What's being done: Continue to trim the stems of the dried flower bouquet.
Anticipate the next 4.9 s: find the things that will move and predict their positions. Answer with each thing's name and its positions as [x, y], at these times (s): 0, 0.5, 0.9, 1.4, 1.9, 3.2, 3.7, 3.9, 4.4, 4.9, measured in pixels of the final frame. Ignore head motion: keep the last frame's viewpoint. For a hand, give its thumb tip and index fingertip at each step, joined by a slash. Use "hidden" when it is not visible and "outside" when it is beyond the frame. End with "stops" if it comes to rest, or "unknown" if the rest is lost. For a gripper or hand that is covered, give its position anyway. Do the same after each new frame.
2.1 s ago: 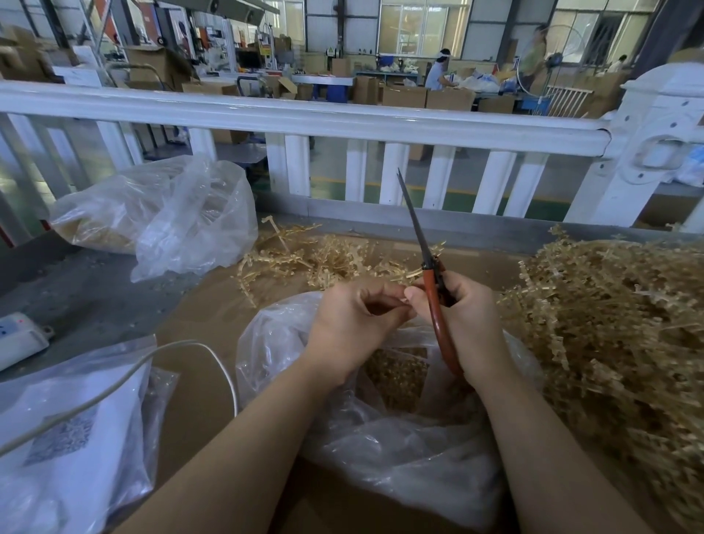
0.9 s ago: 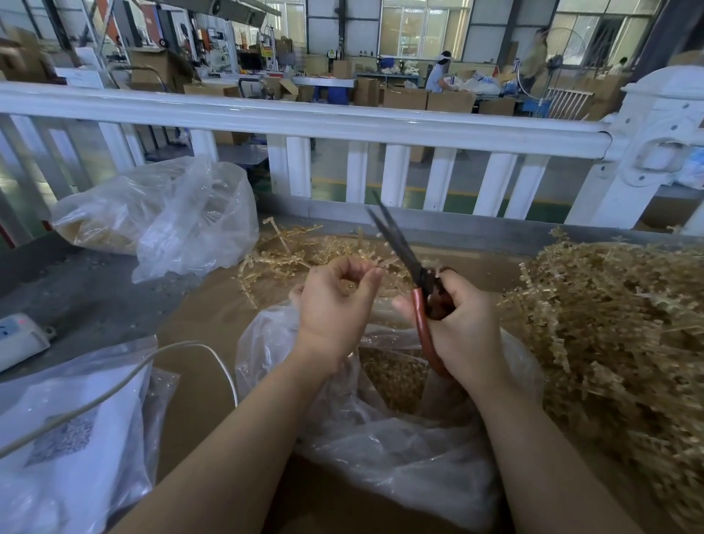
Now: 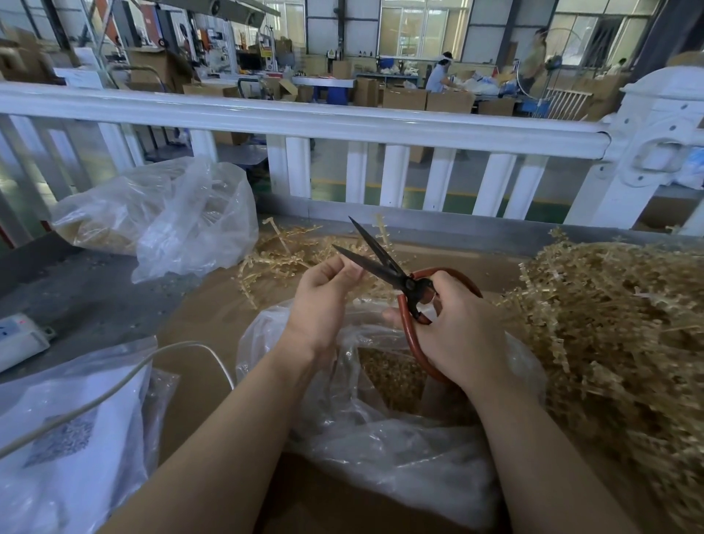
left hand: [360, 267]/[380, 272] [362, 265]/[373, 268] [361, 264]/[373, 268] [360, 261]/[375, 262] [363, 265]/[367, 269] [366, 266]/[367, 258] [356, 252]/[371, 257] [365, 259]/[371, 268] [370, 266]/[372, 262] [364, 269]/[366, 259]
right hand: [386, 308]/[419, 297] [378, 313]/[417, 301] [376, 312]/[419, 303] [380, 311]/[420, 309] [383, 312]/[423, 319] [382, 308]/[421, 312] [385, 305]/[426, 315] [384, 307]/[422, 311] [386, 304]/[422, 305] [385, 307]/[423, 314]

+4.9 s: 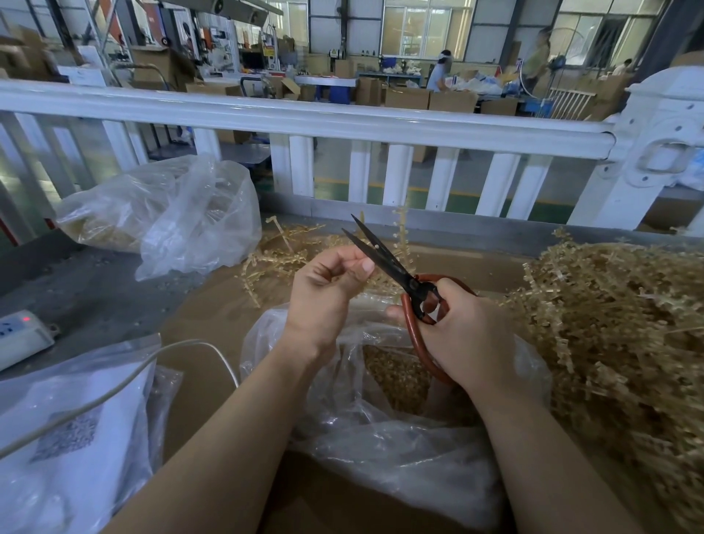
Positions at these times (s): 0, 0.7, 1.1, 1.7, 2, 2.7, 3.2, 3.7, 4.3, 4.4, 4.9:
red-handled scissors: [414, 286] [413, 286] [412, 285] [437, 264] [430, 270] [424, 270] [425, 269] [409, 283] [408, 286] stops
golden dried flower sprig: [391, 258] [391, 257] [390, 257] [404, 275] [404, 276] [395, 287] [380, 254] [369, 255] stops
left hand: [368, 267]/[370, 258] [364, 266]/[363, 255] [368, 266]/[368, 260] [393, 286]/[394, 283] [403, 294]/[407, 287] [383, 268]/[386, 284] [372, 258]/[373, 258] [355, 252]/[357, 252] [357, 251]/[358, 245] [356, 251]/[358, 248] [353, 252]/[350, 245]
right hand: [389, 306]/[426, 313] [386, 308]/[427, 319] [386, 309]/[426, 321] [409, 286]/[420, 291] [399, 292]/[410, 287] [399, 299]/[407, 301] [397, 288]/[414, 287] [386, 309]/[411, 296] [385, 309]/[409, 304] [385, 311]/[410, 310] [387, 313]/[414, 317]

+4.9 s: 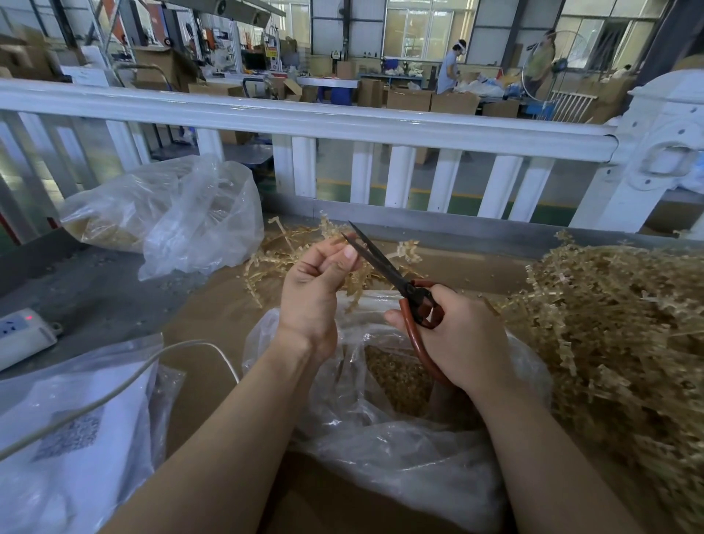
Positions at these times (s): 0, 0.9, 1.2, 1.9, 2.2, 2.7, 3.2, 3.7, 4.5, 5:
red-handled scissors: [409, 292] [411, 289] [410, 289] [409, 289] [409, 289] [411, 287] [444, 267] [427, 270] [475, 259] [474, 260]
golden dried flower sprig: [368, 255] [367, 255] [367, 255] [369, 256] [368, 256] [374, 259] [383, 267] [391, 271] [418, 275] [410, 276]
left hand: [356, 253]/[354, 246] [353, 251]/[351, 247] [352, 251]/[352, 251] [357, 256]/[357, 248] [355, 254]/[354, 247] [366, 260]/[364, 260] [370, 263]/[367, 266] [401, 285]/[400, 279] [426, 295]/[399, 288] [408, 296]/[409, 287]
right hand: [389, 315]/[417, 319] [390, 307]/[430, 323] [388, 308]/[433, 324] [390, 309]/[428, 323] [389, 310]/[427, 322] [391, 309]/[428, 324] [417, 282]/[431, 298] [401, 294]/[411, 292] [436, 270]/[437, 284] [435, 273]/[438, 289]

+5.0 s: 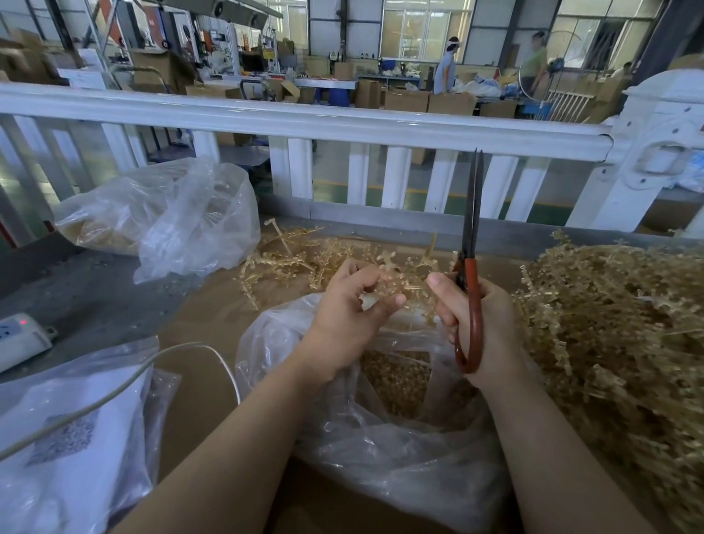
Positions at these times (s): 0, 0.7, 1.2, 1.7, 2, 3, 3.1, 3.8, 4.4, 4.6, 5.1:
red-handled scissors: [468, 261] [456, 264] [426, 267] [430, 266] [402, 289] [416, 288] [406, 296] [415, 283] [407, 288] stops
golden dried flower sprig: [405, 277] [406, 275] [383, 270] [368, 253] [364, 248] [367, 252] [375, 255] [384, 253] [374, 248] stops
left hand: [403, 297]/[404, 288] [404, 288]/[405, 300] [375, 260]/[385, 273] [353, 255]/[359, 251] [354, 263]/[362, 256] [366, 273]/[363, 264] [370, 279]/[364, 270] [380, 273]/[371, 262] [368, 266]/[341, 244] stops
right hand: [429, 274]/[432, 290] [421, 279]/[418, 283] [396, 287]/[409, 285] [401, 290]/[415, 289] [376, 318]/[398, 303] [385, 308]/[414, 298] [377, 315]/[409, 305] [389, 305]/[417, 312] [383, 315]/[408, 306] [381, 317]/[412, 314] [383, 320]/[414, 319]

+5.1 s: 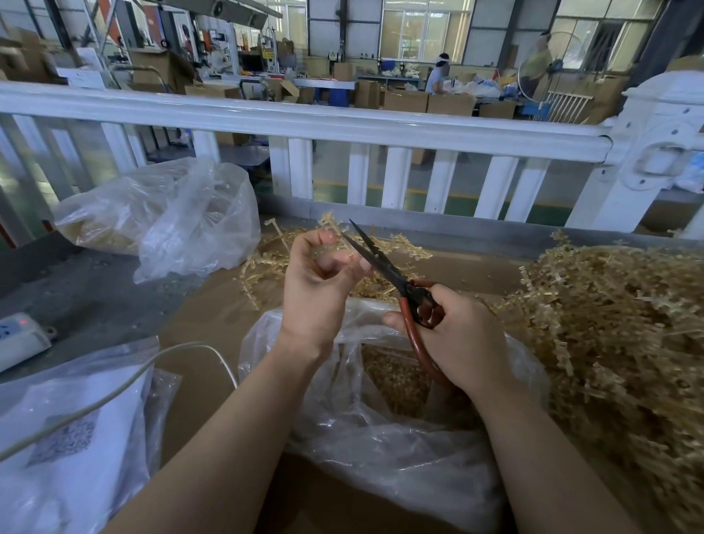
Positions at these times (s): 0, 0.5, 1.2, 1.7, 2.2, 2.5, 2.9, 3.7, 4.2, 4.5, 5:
red-handled scissors: [407, 290] [409, 289] [415, 287] [413, 287] [414, 286] [415, 286] [416, 285] [419, 281] [413, 287] stops
golden dried flower sprig: [375, 249] [375, 249] [376, 247] [376, 252] [380, 253] [382, 254] [382, 254] [394, 253] [393, 260] [388, 258] [381, 258]
left hand: [365, 264]/[339, 242] [363, 264]/[340, 243] [369, 269]/[374, 270] [368, 264]/[376, 268] [369, 269]/[374, 274] [373, 271]/[380, 272] [368, 270]/[373, 278] [377, 272]/[376, 259] [369, 259]/[377, 265] [366, 261]/[366, 266] [365, 261]/[368, 256]
right hand: [385, 320]/[416, 318] [384, 317]/[426, 323] [386, 312]/[424, 304] [387, 310]/[425, 308] [391, 306]/[424, 307] [391, 306]/[423, 304] [393, 304]/[433, 308] [394, 302]/[418, 311] [387, 312]/[414, 316] [387, 314]/[415, 309] [387, 310]/[422, 309]

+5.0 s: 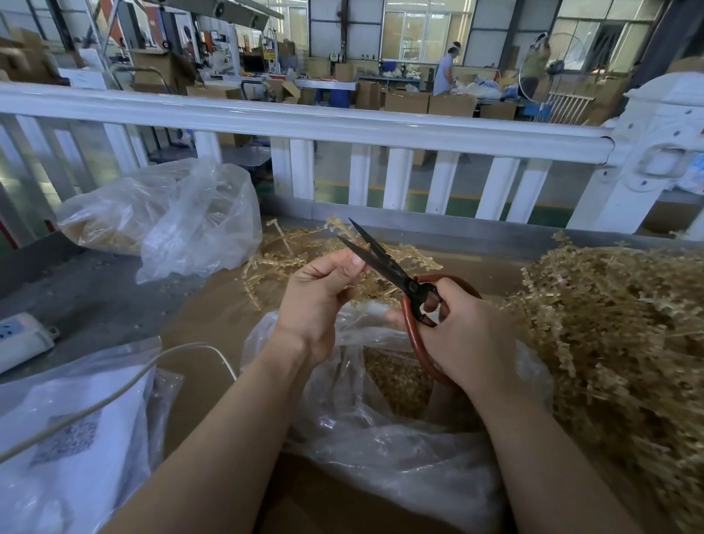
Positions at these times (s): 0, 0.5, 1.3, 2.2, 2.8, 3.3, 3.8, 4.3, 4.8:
golden dried flower sprig: [383, 260] [380, 260] [379, 254] [411, 274] [403, 271] [389, 262] [397, 264] [398, 267] [401, 269]
left hand: [366, 263]/[370, 258] [364, 262]/[364, 253] [365, 262]/[365, 253] [390, 292]/[392, 297] [376, 269]/[376, 272] [360, 269]/[359, 271] [372, 270]/[378, 264] [373, 272]/[377, 270] [377, 277]/[377, 277]
right hand: [389, 312]/[423, 310] [390, 309]/[426, 314] [389, 308]/[436, 323] [395, 304]/[414, 313] [391, 305]/[408, 307] [389, 314]/[424, 307] [389, 314]/[426, 314] [389, 310]/[431, 320] [390, 311]/[429, 324]

